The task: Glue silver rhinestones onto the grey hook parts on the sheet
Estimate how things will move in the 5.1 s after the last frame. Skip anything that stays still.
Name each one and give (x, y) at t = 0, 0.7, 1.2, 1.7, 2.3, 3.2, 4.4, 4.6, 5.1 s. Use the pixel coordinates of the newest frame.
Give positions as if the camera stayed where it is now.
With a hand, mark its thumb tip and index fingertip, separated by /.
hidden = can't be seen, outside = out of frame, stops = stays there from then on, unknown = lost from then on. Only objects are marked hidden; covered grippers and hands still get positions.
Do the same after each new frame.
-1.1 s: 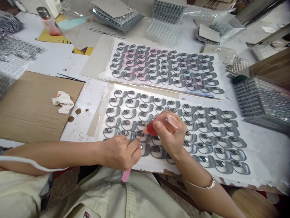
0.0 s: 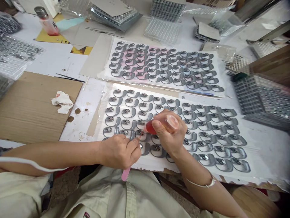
pink pointed picker stick: (128, 166) (128, 166) (128, 166) (128, 165) (127, 164) (126, 154) (125, 128) stops
red glue squeeze bottle: (162, 124) (163, 124) (163, 125) (165, 126) (166, 129) (166, 134) (163, 134) stops
left hand: (137, 149)/(137, 146) (136, 148)/(137, 146) (136, 148)/(138, 147) (136, 148)/(137, 146) (137, 147)/(137, 145) (133, 143)/(136, 144) (135, 133)/(135, 133) stops
right hand: (151, 120)/(154, 124) (154, 119)/(155, 123) (153, 119)/(156, 123) (154, 120)/(157, 124) (155, 123)/(159, 126) (152, 129)/(158, 130) (151, 129)/(155, 130) stops

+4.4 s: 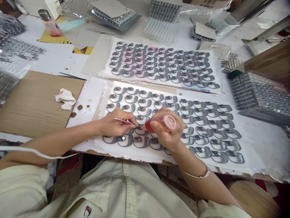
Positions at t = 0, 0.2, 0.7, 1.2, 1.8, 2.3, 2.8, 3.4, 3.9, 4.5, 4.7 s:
pink pointed picker stick: (125, 122) (125, 121) (125, 121) (120, 124) (125, 173) (127, 181) stops
red glue squeeze bottle: (160, 124) (160, 124) (159, 123) (230, 123) (169, 136) (159, 136) (159, 136) (160, 135) (160, 135) (162, 137) (163, 138)
left hand: (135, 126)/(135, 127) (135, 126)/(135, 126) (135, 126)/(135, 126) (133, 128)/(132, 127) (131, 158)/(139, 154) (134, 160)/(137, 155) (136, 160)/(136, 158) (135, 160)/(135, 158) (135, 160)/(135, 158) (135, 160)/(136, 157) (134, 159)/(136, 155)
right hand: (149, 121)/(153, 121) (149, 121)/(152, 120) (148, 120)/(152, 121) (247, 114)/(213, 125) (165, 132)/(162, 132) (150, 132)/(153, 132) (149, 132)/(153, 133) (151, 130)/(154, 130) (151, 130)/(154, 132) (153, 132)/(155, 135) (153, 133)/(156, 135)

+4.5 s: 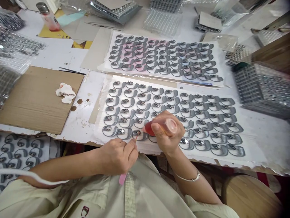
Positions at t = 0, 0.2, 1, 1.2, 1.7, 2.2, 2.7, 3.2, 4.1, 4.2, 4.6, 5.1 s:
pink pointed picker stick: (126, 171) (125, 170) (123, 165) (122, 162) (121, 154) (120, 145) (118, 139) (97, 136) (140, 166) (143, 166) (148, 170) (150, 173)
red glue squeeze bottle: (160, 127) (161, 128) (162, 133) (162, 133) (163, 134) (162, 134) (160, 134) (159, 134) (206, 118) (203, 119) (184, 130) (178, 129)
left hand: (133, 150)/(135, 148) (132, 149)/(135, 146) (131, 148)/(133, 147) (129, 146)/(133, 146) (129, 143)/(132, 144) (130, 141)/(133, 141) (130, 138)/(132, 138) (115, 132)/(116, 129) (145, 151)/(155, 151) (147, 151)/(157, 148) (154, 152)/(157, 148) (156, 156)/(155, 150)
right hand: (150, 122)/(153, 125) (151, 124)/(154, 126) (151, 129)/(156, 131) (151, 130)/(155, 132) (151, 130)/(155, 133) (152, 131)/(154, 132) (150, 132)/(151, 132) (148, 131)/(151, 132) (203, 114)/(194, 111) (200, 117)/(192, 111) (171, 126)/(171, 131) (164, 125)/(167, 131)

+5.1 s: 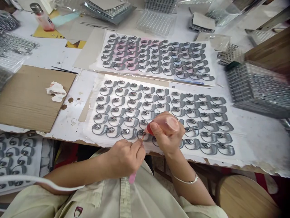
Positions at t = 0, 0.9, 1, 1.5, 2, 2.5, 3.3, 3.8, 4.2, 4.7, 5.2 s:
pink pointed picker stick: (135, 170) (135, 172) (135, 172) (134, 172) (134, 172) (134, 172) (129, 160) (127, 148) (126, 145) (125, 141) (125, 138)
red glue squeeze bottle: (162, 125) (165, 125) (165, 125) (163, 125) (164, 126) (166, 127) (168, 130) (168, 132) (168, 131) stops
left hand: (141, 153)/(142, 147) (140, 151)/(142, 147) (139, 151)/(142, 147) (139, 152)/(142, 147) (140, 151)/(142, 147) (139, 152)/(141, 146) (134, 146)/(136, 148) (136, 140)/(140, 141) (136, 139)/(140, 140) (136, 139)/(139, 138) (136, 136)/(138, 137)
right hand: (149, 122)/(152, 128) (155, 120)/(156, 126) (154, 120)/(155, 126) (151, 121)/(153, 128) (152, 122)/(154, 127) (154, 122)/(157, 127) (154, 125)/(159, 130) (154, 127)/(159, 132) stops

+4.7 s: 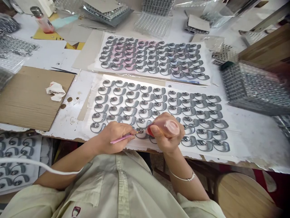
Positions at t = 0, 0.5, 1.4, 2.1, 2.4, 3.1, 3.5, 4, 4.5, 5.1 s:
pink pointed picker stick: (122, 139) (122, 135) (123, 134) (129, 141) (132, 147) stops
red glue squeeze bottle: (163, 128) (161, 128) (171, 126) (171, 106) (162, 107) (159, 107) stops
left hand: (133, 136)/(136, 135) (133, 134)/(135, 134) (133, 134)/(135, 134) (134, 130)/(142, 129) (138, 131)/(139, 131) stops
right hand: (150, 125)/(154, 128) (149, 125)/(153, 128) (168, 121)/(163, 124) (164, 98)/(163, 106) (153, 101)/(155, 109) (149, 103)/(151, 111) (149, 104)/(151, 112) (150, 104)/(151, 110) (151, 103)/(151, 110) (150, 105)/(150, 112)

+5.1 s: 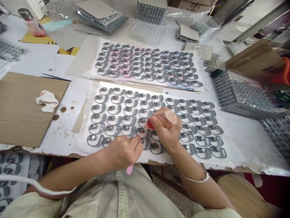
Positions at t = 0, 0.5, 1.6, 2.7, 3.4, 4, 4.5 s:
pink pointed picker stick: (132, 162) (132, 159) (129, 158) (129, 158) (129, 155) (76, 85) (74, 84)
red glue squeeze bottle: (161, 121) (177, 128) (167, 128) (168, 133) (169, 139) (168, 140) (172, 140)
left hand: (138, 143)/(139, 142) (139, 144)/(135, 144) (137, 143)/(137, 143) (138, 143)/(137, 143) (138, 142)/(137, 143) (92, 81)/(90, 82) (91, 79)/(88, 81)
right hand: (150, 116)/(150, 123) (170, 124)/(168, 124) (158, 122)/(159, 125) (157, 127)/(159, 130) (155, 131)/(160, 132) (156, 132)/(160, 132) (160, 135)/(164, 133)

